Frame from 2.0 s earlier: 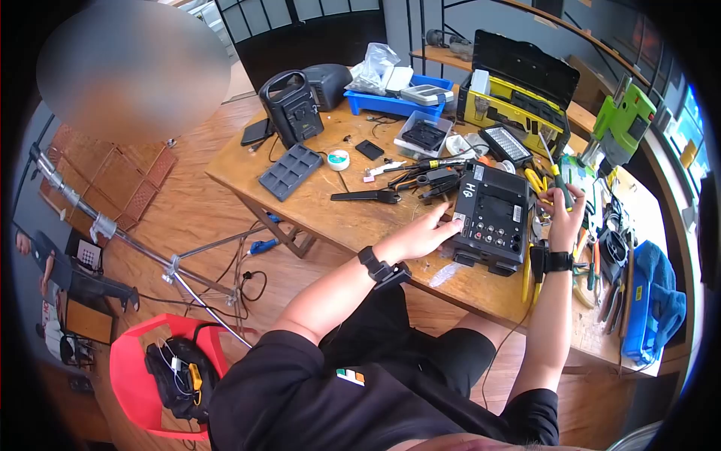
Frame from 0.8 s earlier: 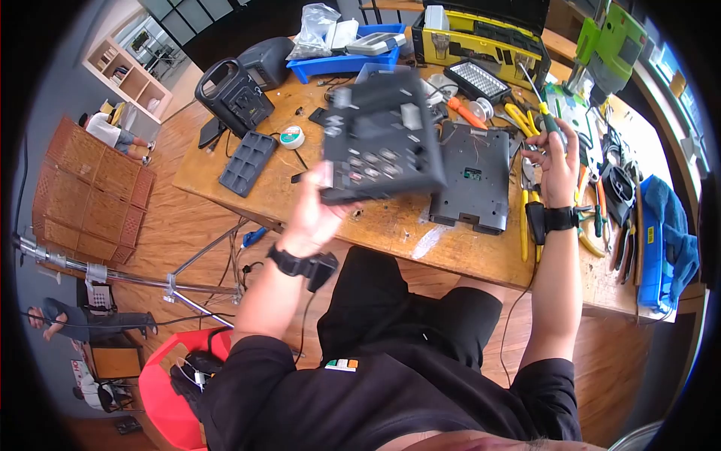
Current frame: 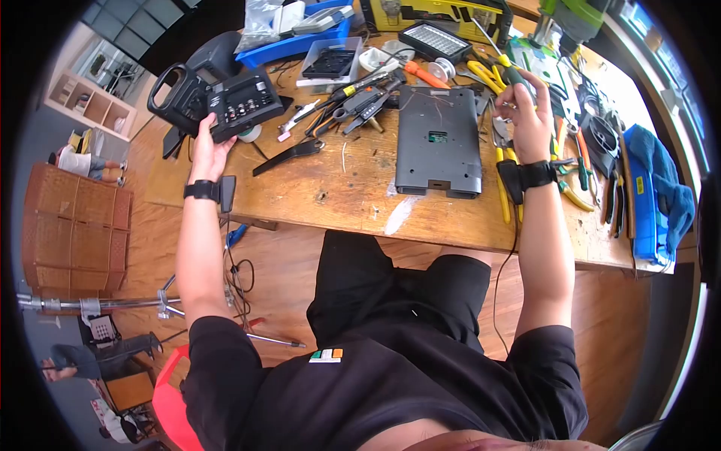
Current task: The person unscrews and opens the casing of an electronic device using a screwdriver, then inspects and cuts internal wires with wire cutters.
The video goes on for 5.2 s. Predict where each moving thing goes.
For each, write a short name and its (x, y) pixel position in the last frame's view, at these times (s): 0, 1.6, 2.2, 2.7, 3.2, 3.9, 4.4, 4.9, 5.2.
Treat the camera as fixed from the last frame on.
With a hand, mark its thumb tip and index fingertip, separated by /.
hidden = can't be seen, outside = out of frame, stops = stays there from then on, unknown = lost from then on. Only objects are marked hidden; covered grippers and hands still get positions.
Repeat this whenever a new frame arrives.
black device back cover with connectors: (244, 103) (267, 100) stops
green and yellow screwdriver: (507, 65) (499, 68) stops
thin bent copper wire piece: (408, 97) (408, 97) (408, 97) (408, 97) (424, 87) (403, 92) (395, 105) (398, 98) (398, 98)
left hand: (211, 114)/(222, 114) (240, 108)/(236, 109) (254, 71)/(253, 66) (412, 90)/(410, 83) (415, 90)/(414, 85) (407, 111)/(388, 113) (400, 99)/(388, 99) (392, 72)/(393, 70) (413, 95)/(419, 84)

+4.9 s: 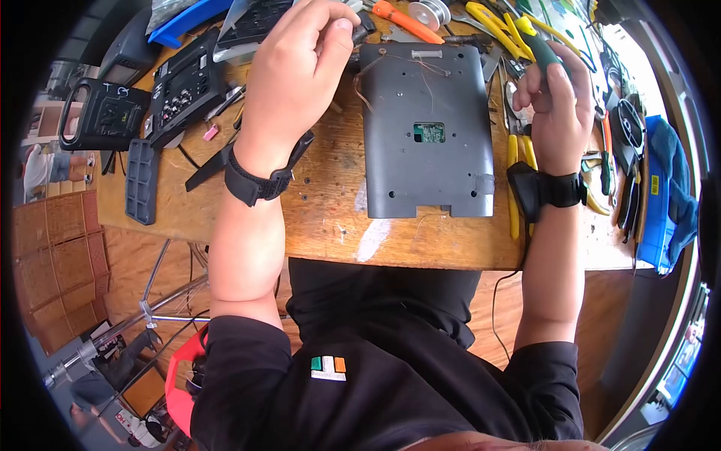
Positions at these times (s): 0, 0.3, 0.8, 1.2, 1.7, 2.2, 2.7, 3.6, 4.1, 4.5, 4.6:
green and yellow screwdriver: (528, 32) (531, 34) (533, 39) (533, 39) (532, 35) (533, 36) (531, 34) (542, 41) (529, 36) stops
thin copper wire piece: (426, 77) (428, 76) (433, 74) (464, 94) (465, 111) (405, 58) (437, 146) hidden hidden hidden hidden
left hand: (350, 26)/(351, 21) (390, 62)/(400, 42) (407, 74)/(405, 66) (430, 98)/(430, 89) (426, 95)/(428, 88) (360, 28)/(363, 27) (412, 135)/(418, 132) (533, 9)/(533, 10) outside outside outside

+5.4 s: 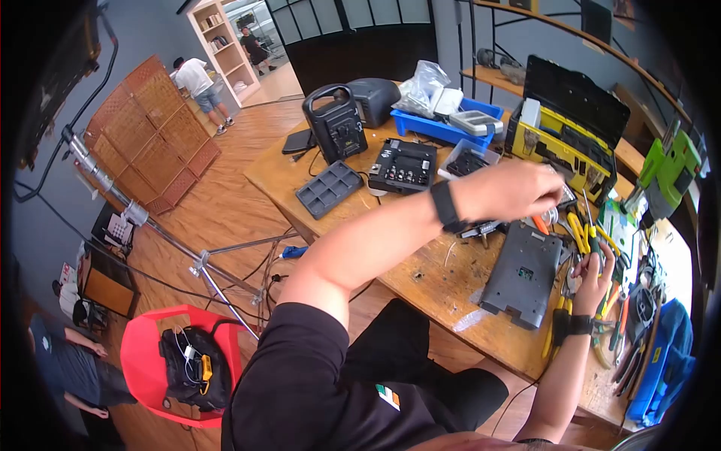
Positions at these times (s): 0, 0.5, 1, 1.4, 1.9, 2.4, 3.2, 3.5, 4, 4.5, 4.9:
left hand: (549, 207)/(550, 199) (401, 298)/(399, 299) (514, 215)/(505, 212) (537, 224)/(532, 219) (535, 221)/(532, 217) (533, 219)/(532, 216) (547, 240)/(550, 239) (547, 240)/(549, 238) (548, 241)/(552, 241) (551, 237)/(556, 236) (549, 235)/(552, 234)

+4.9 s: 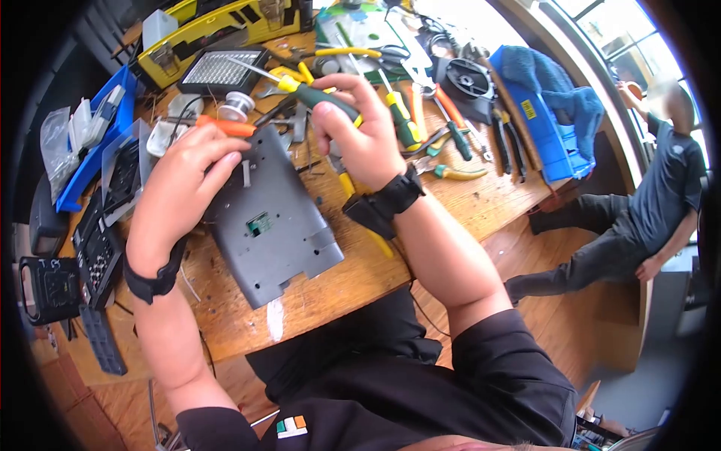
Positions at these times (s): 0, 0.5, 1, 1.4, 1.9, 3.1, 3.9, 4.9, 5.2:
green and yellow screwdriver: (299, 89) (299, 88) (298, 88) (300, 83) (304, 85) (302, 80) (306, 74) (297, 85) (296, 84)
left hand: (231, 157)/(239, 144) (204, 132)/(218, 128) (191, 129)/(207, 126) (125, 101)/(148, 94) (172, 118)/(175, 102) (239, 194)/(235, 178) (187, 356)/(181, 355) (204, 173)/(194, 170) (204, 175)/(196, 170)
right hand: (313, 110)/(314, 87) (316, 109)/(315, 87) (319, 106)/(315, 86) (321, 102)/(318, 83) (319, 104)/(316, 84) (325, 100)/(320, 81) (321, 104)/(312, 78) (311, 114)/(300, 87) (311, 114)/(298, 89)

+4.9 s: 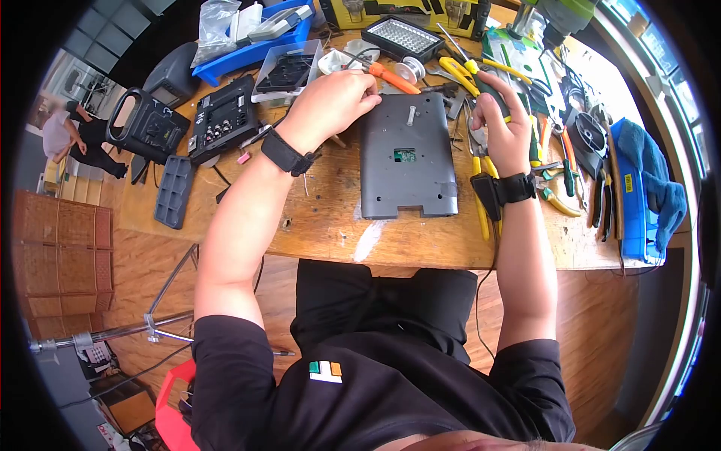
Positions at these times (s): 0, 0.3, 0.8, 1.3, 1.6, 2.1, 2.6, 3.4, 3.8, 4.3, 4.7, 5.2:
green and yellow screwdriver: (477, 72) (476, 71) (482, 71) (458, 61) (390, 58) (386, 65) (379, 65) (355, 64) (362, 60) (357, 66) stops
left hand: (375, 99)/(366, 94) (375, 100)/(368, 94) (368, 107)/(364, 101) (358, 121)/(353, 110) (358, 118)/(350, 104) (359, 118)/(350, 102) (360, 119)/(354, 103) stops
right hand: (480, 96)/(477, 75) (480, 96)/(476, 75) (487, 95)/(494, 74) (480, 53)/(483, 43) (393, 35)/(406, 30) (389, 42)/(400, 38) (381, 46)/(387, 27) (357, 56)/(356, 16) (362, 51)/(363, 12) (357, 49)/(357, 10) stops

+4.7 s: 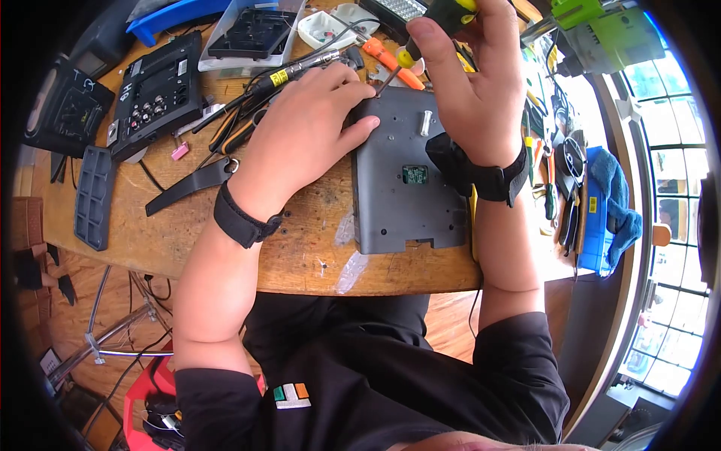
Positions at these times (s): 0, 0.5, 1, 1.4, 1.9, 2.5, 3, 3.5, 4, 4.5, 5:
green and yellow screwdriver: (411, 52) (409, 53) (411, 54) (414, 58) (409, 58) (417, 51) (419, 53) (428, 54) (434, 62) (397, 50) (404, 47)
left hand: (368, 121)/(367, 95) (369, 122)/(366, 95) (372, 122)/(365, 95) (377, 136)/(368, 92) (379, 139)/(370, 92) (378, 136)/(370, 90) (378, 136)/(367, 90) (377, 136)/(369, 90) (379, 139)/(371, 94) stops
right hand: (418, 25)/outside (416, 30)/outside (422, 32)/outside (428, 36)/outside (424, 37)/outside (451, 28)/outside (450, 22)/outside (467, 20)/outside (478, 27)/(472, 2) outside (389, 3)/(427, 1)

